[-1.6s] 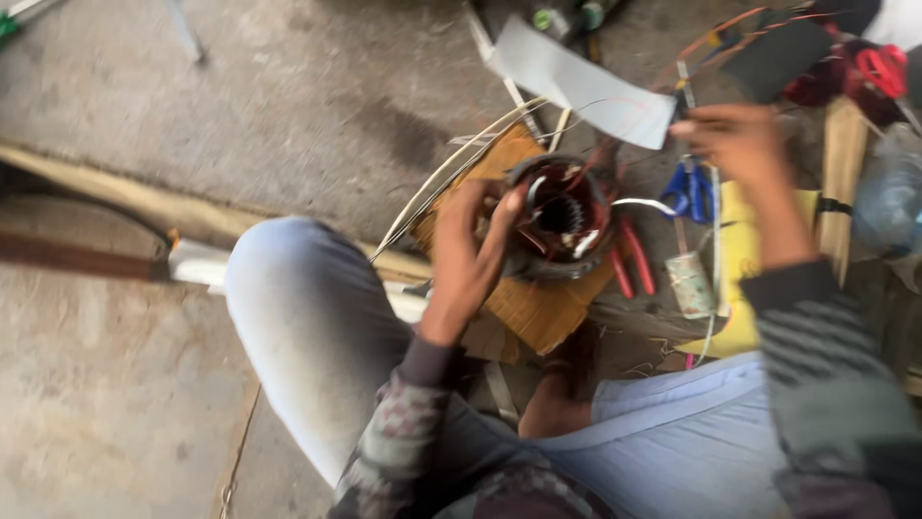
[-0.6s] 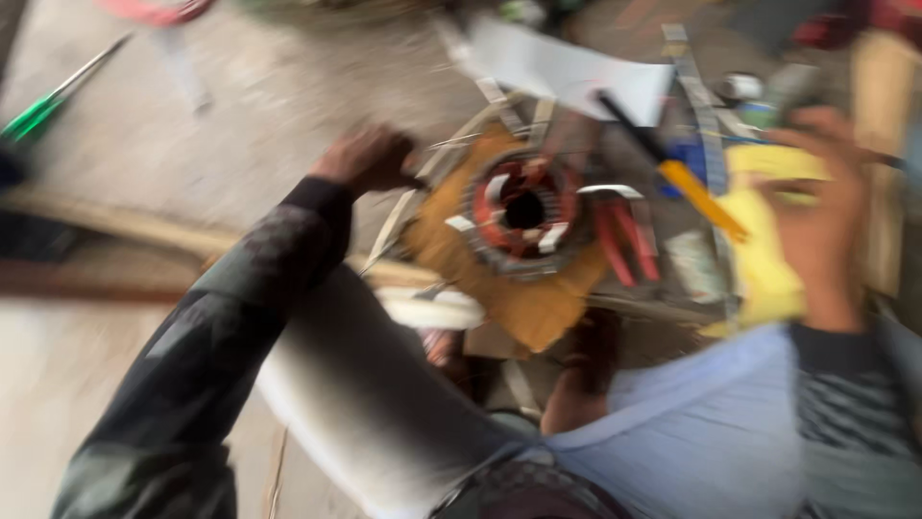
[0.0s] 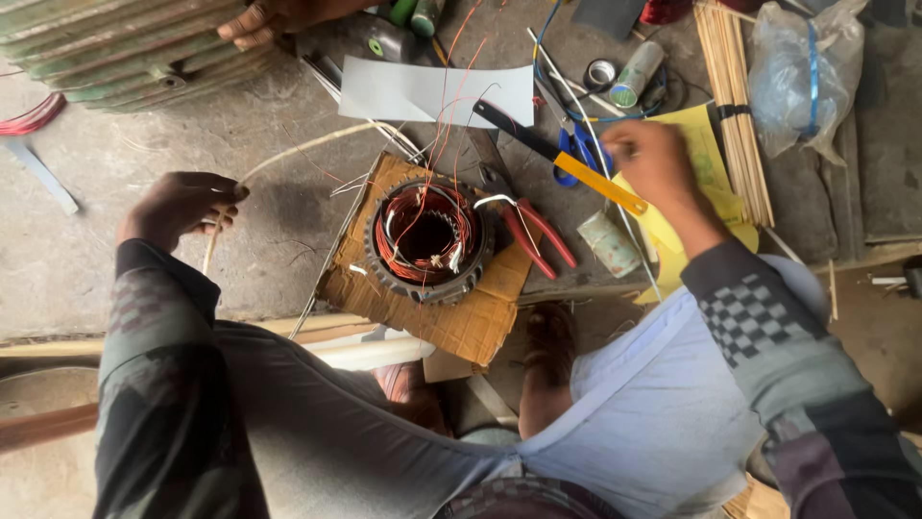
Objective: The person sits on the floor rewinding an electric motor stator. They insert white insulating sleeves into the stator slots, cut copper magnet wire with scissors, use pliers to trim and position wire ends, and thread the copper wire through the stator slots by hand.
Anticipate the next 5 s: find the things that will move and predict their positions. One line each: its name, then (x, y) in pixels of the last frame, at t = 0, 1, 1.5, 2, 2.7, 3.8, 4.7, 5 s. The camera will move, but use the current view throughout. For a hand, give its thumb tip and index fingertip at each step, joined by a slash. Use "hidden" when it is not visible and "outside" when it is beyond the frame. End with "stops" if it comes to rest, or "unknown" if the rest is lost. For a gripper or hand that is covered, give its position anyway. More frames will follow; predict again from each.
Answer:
blue-handled scissors: (572, 136) (566, 120) (564, 121) (566, 119) (602, 74) (607, 291) (513, 354) (501, 407)
long cream insulating sleeve: (267, 164) outside outside (24, 477) (241, 492) (283, 358) (260, 398) (298, 386)
left hand: (272, 178)/(275, 180) outside outside unknown
right hand: (608, 149)/(607, 139) (548, 174)/(588, 150) (552, 148)/(588, 141) (551, 155)/(590, 132) (615, 106)/(608, 121) (549, 336)/(545, 313) (458, 451)/(460, 401) (481, 461)/(478, 428)

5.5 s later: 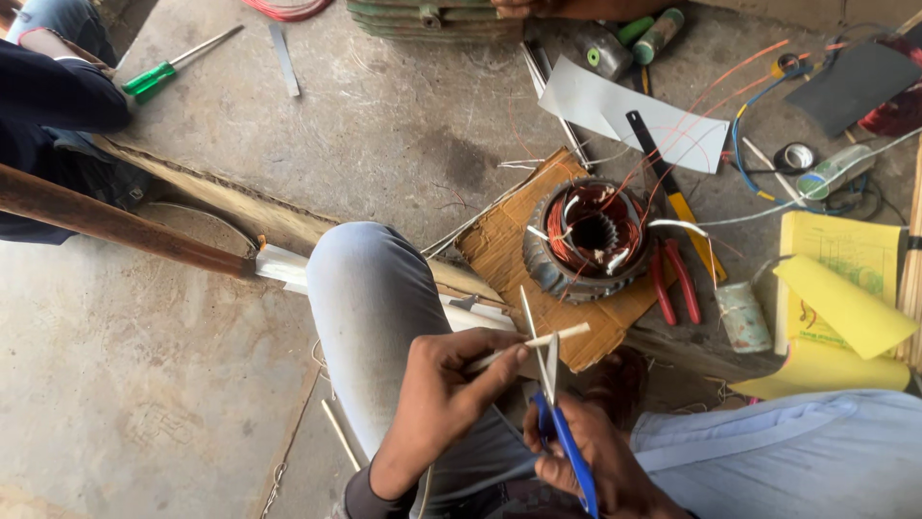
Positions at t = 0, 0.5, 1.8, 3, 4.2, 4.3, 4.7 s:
blue-handled scissors: (552, 411) (549, 428) (850, 218) (780, 228) stops
long cream insulating sleeve: (461, 375) (453, 424) (425, 303) (461, 328) stops
short cream sleeve piece: hidden hidden hidden outside (797, 173) (765, 183) (733, 190)
left hand: (515, 353)/(518, 346) (516, 384)/(553, 355) (458, 184)/(466, 156) (681, 259)/(736, 236) (732, 253)/(751, 228) (708, 259)/(729, 233) (683, 237)/(692, 238)
right hand: (542, 466)/(533, 438) (551, 494)/(536, 472) (832, 238)/(857, 242) (883, 242)/(867, 231) (766, 234)/(773, 225) (741, 242)/(750, 226) (715, 242)/(731, 232)

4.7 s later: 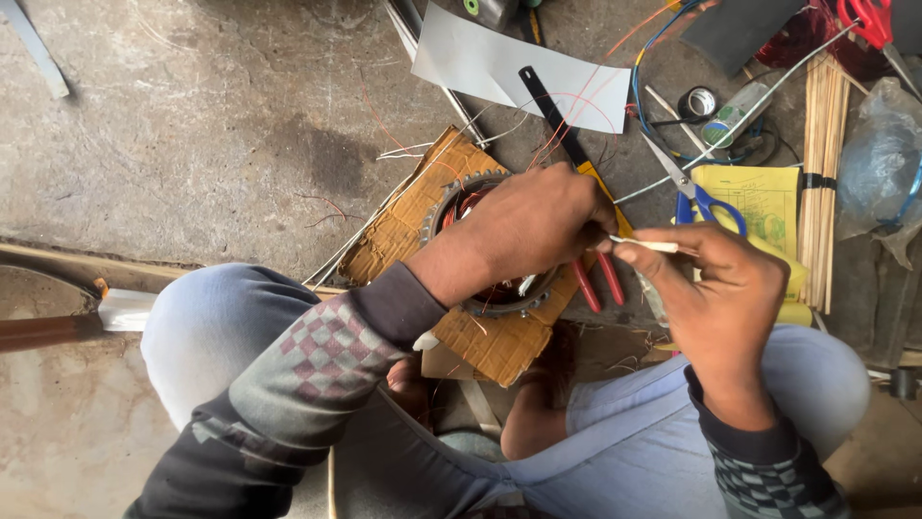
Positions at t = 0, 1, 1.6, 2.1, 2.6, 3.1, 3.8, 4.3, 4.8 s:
short cream sleeve piece: (648, 245) (606, 232) (628, 234) (615, 234) (543, 276) stops
left hand: (593, 240)/(602, 237) (382, 274)/(387, 255) (564, 229)/(583, 226) (556, 239)/(561, 217) (418, 336)/(457, 298) (488, 402)/(535, 277) (494, 326)/(497, 312) (548, 307)/(534, 292) (526, 302)/(539, 294)
right hand: (628, 245)/(643, 231) (586, 230)/(591, 220) (606, 237)/(612, 221) (594, 238)/(598, 223) (630, 294)/(626, 284) (593, 349)/(589, 329) (519, 347)/(533, 322) (528, 348)/(528, 334) (542, 324)/(538, 314)

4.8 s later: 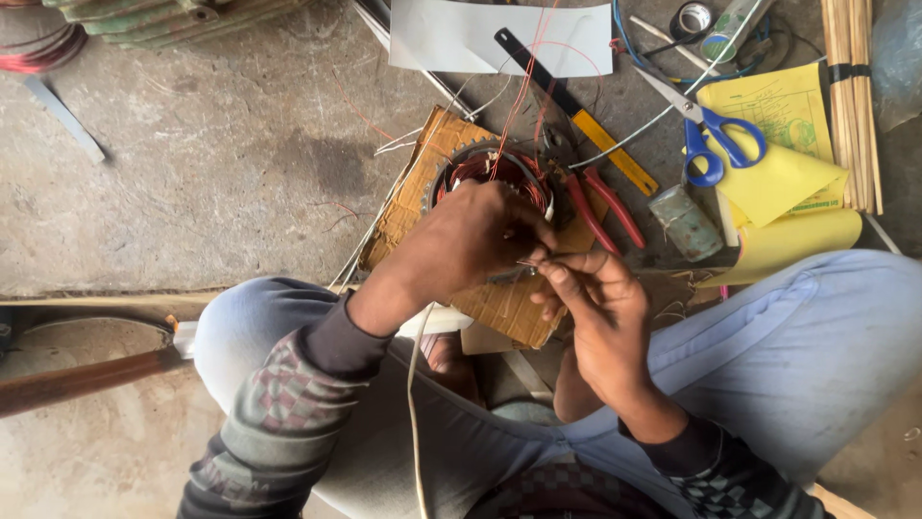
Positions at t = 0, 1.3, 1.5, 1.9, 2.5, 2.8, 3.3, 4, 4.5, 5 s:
left hand: (535, 252)/(548, 242) (539, 241)/(515, 225) (527, 248)/(544, 241) (524, 249)/(523, 239) (521, 247)/(518, 246) (529, 257)/(500, 243) (529, 256)/(502, 238) (529, 249)/(511, 210) (535, 256)/(510, 223) (533, 256)/(504, 224)
right hand: (558, 272)/(554, 264) (560, 262)/(574, 251) (562, 260)/(576, 251) (552, 271)/(547, 260) (544, 251)/(549, 253) (580, 268)/(588, 263) (549, 296)/(546, 280) (560, 266)/(559, 263) (540, 272)/(550, 261) (552, 276)/(561, 267)

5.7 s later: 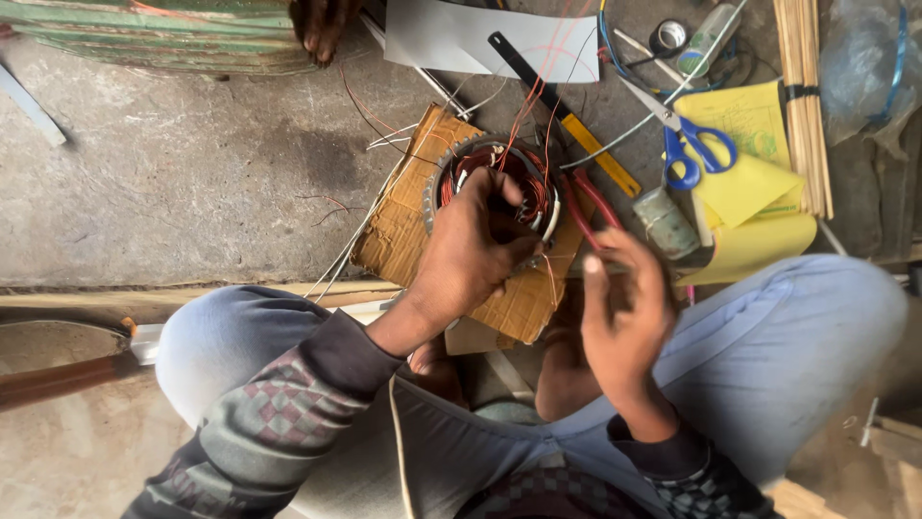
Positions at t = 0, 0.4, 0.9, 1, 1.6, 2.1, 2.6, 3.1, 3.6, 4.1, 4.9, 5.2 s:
red-handled pliers: (579, 192) (579, 192) (586, 199) (589, 180) (610, 344) (595, 311) (603, 369) (599, 312) (609, 329) (618, 332) (594, 323) (590, 323)
left hand: (537, 245)/(510, 203) (536, 243)/(513, 203) (524, 247)/(529, 197) (522, 246)/(527, 200) (523, 242)/(525, 214) (527, 244)/(531, 216) (534, 241)/(512, 214) (519, 238)/(534, 206) (515, 241)/(524, 231) (496, 259)/(512, 224) (510, 260)/(525, 227) (531, 255)/(521, 256)
right hand: (583, 263)/(596, 242) (550, 267)/(555, 249) (582, 220)/(589, 200) (596, 209)/(596, 196) (613, 381)/(611, 345) (609, 360)/(604, 322) (607, 410)/(604, 378) (610, 364)/(607, 329) (613, 375)/(611, 341) (620, 375)/(620, 341) (603, 378)/(601, 340) (595, 370)/(590, 331)

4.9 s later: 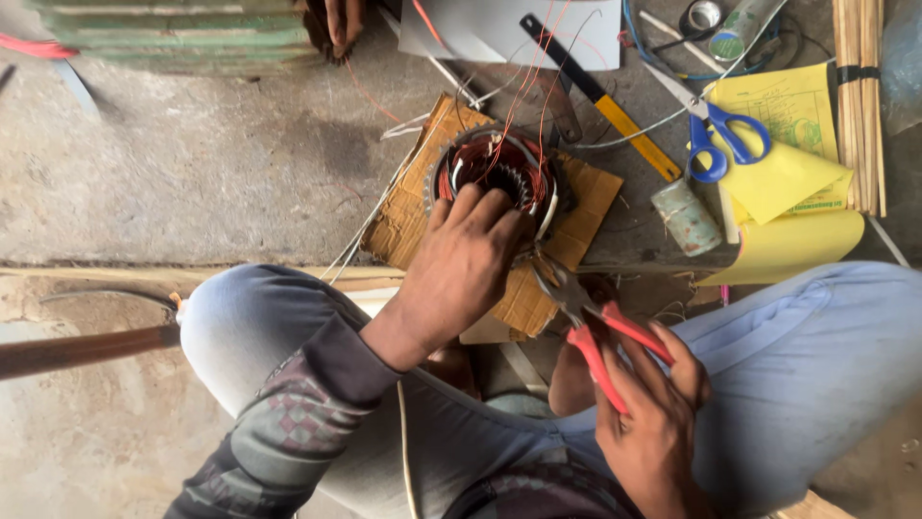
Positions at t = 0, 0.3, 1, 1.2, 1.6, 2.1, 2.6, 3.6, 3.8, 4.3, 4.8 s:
red-handled pliers: (591, 320) (587, 319) (587, 319) (586, 320) (574, 329) (616, 344) (599, 317) (606, 359) (595, 356) (596, 365) (581, 337)
left hand: (506, 252)/(521, 219) (525, 248)/(517, 248) (524, 236)/(510, 241) (526, 242)/(515, 245) (528, 245)/(527, 242) (533, 243)/(523, 244) (534, 240)/(531, 243) (525, 263)/(554, 253) (547, 246)/(549, 245) (552, 245)/(558, 247) (537, 263)/(563, 234)
right hand: (602, 377)/(599, 338) (593, 368)/(588, 328) (596, 371)/(596, 330) (596, 369)/(598, 333) (590, 385)/(576, 358) (609, 399)/(609, 364) (608, 365)/(605, 331) (598, 452)/(605, 439) (591, 441)/(595, 429) (568, 438)/(572, 429) (550, 396)/(546, 373)

